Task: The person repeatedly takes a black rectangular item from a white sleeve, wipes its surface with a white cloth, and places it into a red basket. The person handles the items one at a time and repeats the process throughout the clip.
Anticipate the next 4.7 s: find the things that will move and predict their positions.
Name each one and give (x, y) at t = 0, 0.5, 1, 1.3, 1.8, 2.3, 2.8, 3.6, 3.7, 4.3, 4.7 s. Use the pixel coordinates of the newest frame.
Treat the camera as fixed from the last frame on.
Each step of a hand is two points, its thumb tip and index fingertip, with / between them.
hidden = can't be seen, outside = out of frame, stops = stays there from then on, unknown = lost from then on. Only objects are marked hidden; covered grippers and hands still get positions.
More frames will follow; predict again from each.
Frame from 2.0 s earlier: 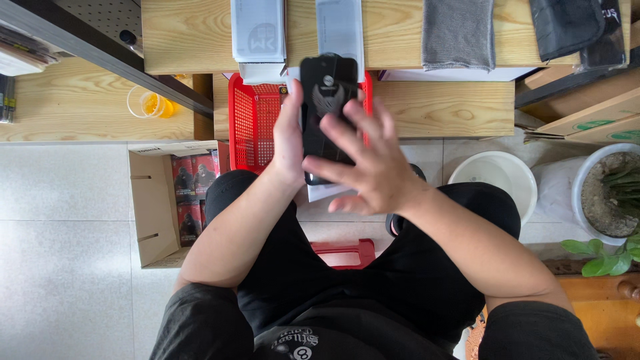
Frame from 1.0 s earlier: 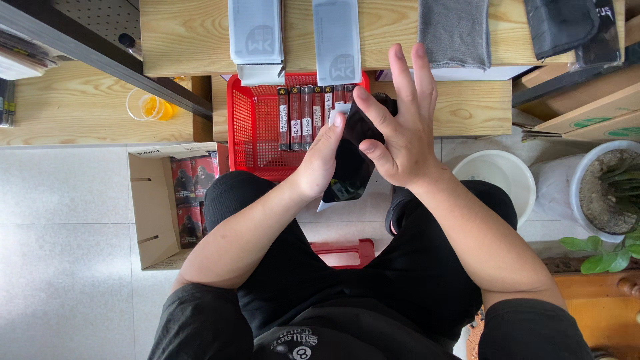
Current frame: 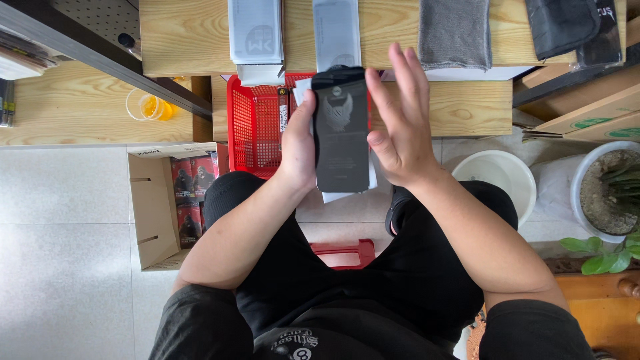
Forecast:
black screen protector: (341, 130) (292, 99) (286, 92) (291, 95) (281, 95) (293, 96) (324, 111) (360, 120) (362, 125) (412, 113) (412, 119)
white paper sleeve: (335, 140) (312, 155) (294, 140) (299, 140) (296, 136) (294, 136) (313, 136) (343, 125) (343, 125) (326, 119) (336, 125)
left hand: (309, 92)/(347, 97) (247, 67)/(306, 53) (232, 66)/(253, 37) (237, 66)/(259, 38) (228, 63)/(259, 40) (241, 64)/(263, 43) (308, 85)/(308, 50) (379, 138)/(354, 70) (381, 144)/(352, 69) (315, 88)/(327, 91) (336, 98)/(335, 90)
right hand: (376, 139)/(369, 72) (358, 173)/(329, 121) (336, 203)/(307, 158) (344, 194)/(314, 148) (359, 178)/(332, 125) (350, 193)/(320, 145) (352, 185)/(321, 143) (364, 125)/(364, 71) (371, 118)/(364, 70) (463, 73)/(387, 73) (466, 82)/(383, 77)

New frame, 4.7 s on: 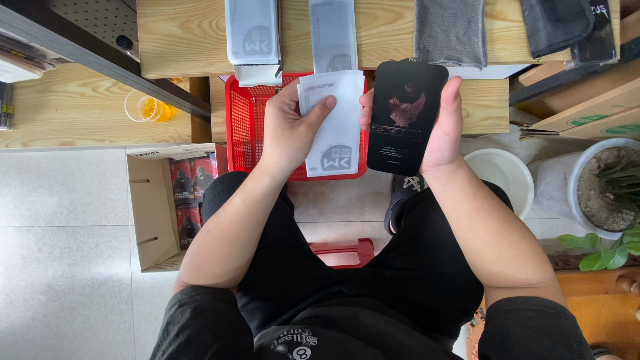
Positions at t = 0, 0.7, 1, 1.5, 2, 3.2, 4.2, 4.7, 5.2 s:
black screen protector: (406, 117) (407, 117) (404, 118) (403, 114) (395, 120) (427, 84) (374, 102) hidden hidden
white paper sleeve: (332, 124) (331, 123) (332, 126) (333, 128) (346, 128) (349, 123) (359, 127) (343, 143) (351, 140)
left hand: (331, 97)/(330, 89) (330, 97)/(328, 94) (331, 99)/(329, 97) (333, 98)/(335, 96) (351, 117)/(347, 109) (352, 117)/(355, 112) (360, 123)/(356, 126) (344, 101)/(350, 121) (360, 110)/(360, 113)
right hand: (458, 80)/(377, 75) (458, 69)/(377, 79) (454, 68)/(374, 83) (451, 72)/(378, 74) (425, 112)/(394, 63) (499, 57)/(470, 37) (386, 94)/(400, 64) (354, 119)/(358, 88) (364, 113)/(367, 93)

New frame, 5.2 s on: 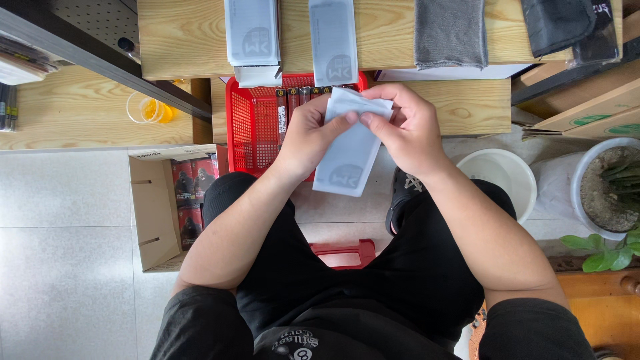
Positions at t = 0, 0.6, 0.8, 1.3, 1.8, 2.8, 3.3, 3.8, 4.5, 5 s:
white paper sleeve: (351, 141) (352, 144) (345, 137) (320, 124) (344, 121) (344, 139) (314, 79) (315, 35) (251, 22) (250, 19)
left hand: (360, 111)/(360, 113) (361, 118)/(360, 116) (348, 99)/(344, 106) (259, 64)/(294, 71) (327, 97)/(326, 116) (340, 94)/(342, 113) (280, 58)/(289, 75) (301, 71)/(290, 43) (260, 54)/(236, 38) (261, 50)/(234, 41)
right hand: (364, 113)/(366, 93) (367, 111)/(370, 91) (345, 125)/(346, 113) (322, 174)/(317, 173) (330, 149)/(325, 150) (354, 114)/(361, 133) (333, 133)/(335, 158) (356, 101)/(348, 115) (346, 74)/(351, 96) (344, 74)/(347, 85)

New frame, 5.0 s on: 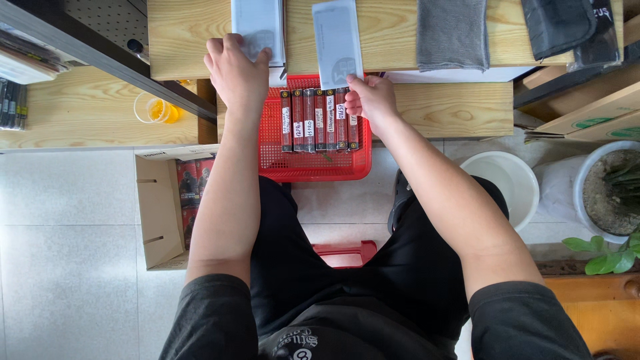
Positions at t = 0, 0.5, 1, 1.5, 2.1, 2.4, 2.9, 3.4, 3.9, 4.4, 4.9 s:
white paper sleeve: (338, 44) (336, 47) (259, 100) hidden hidden hidden (390, 153) (400, 154) (397, 160) (398, 168) (385, 169)
black screen protector: hidden hidden hidden hidden (335, 56) (329, 48) (398, 108) (403, 104) (416, 104) (425, 106) (463, 81)
left hand: (267, 52)/(240, 43) (276, 52)/(251, 31) (268, 56)/(302, 55) (319, 83)/(372, 90) (334, 92)/(363, 102) (326, 88)/(337, 106) (393, 143)/(400, 162) (391, 149)/(405, 149) (381, 159)/(409, 133) (384, 161)/(412, 148) (382, 150)/(405, 164)
right hand: (348, 75)/(351, 87) (344, 81)/(343, 86) (332, 142)/(329, 149) (328, 160)/(332, 162) (329, 149)/(329, 140) (336, 150)/(330, 140) (417, 122)/(368, 74) (425, 109)/(376, 79) (447, 82)/(403, 70) (474, 60)/(424, 53) (560, 20)/(493, 10)

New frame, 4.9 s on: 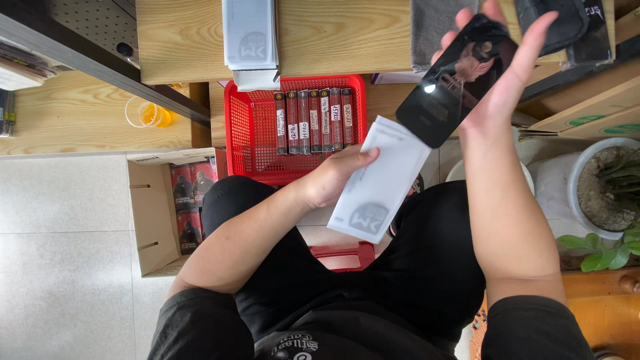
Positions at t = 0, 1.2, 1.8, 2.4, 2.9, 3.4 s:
white paper sleeve: (380, 180) (350, 141) (324, 127) (293, 105) (335, 134) (318, 119)
black screen protector: (457, 81) (352, 141) (330, 126) (300, 106) (340, 137) (323, 119)
left hand: (377, 151)/(400, 165) (324, 107)/(379, 113) (296, 91)/(350, 84) (261, 74)/(322, 76) (314, 103)/(366, 117) (290, 87)/(341, 90)
right hand: (553, 20)/(486, 9) (384, 116)/(374, 57) (344, 162)/(322, 112) (315, 203)/(289, 166) (373, 134)/(348, 89) (332, 185)/(315, 130)

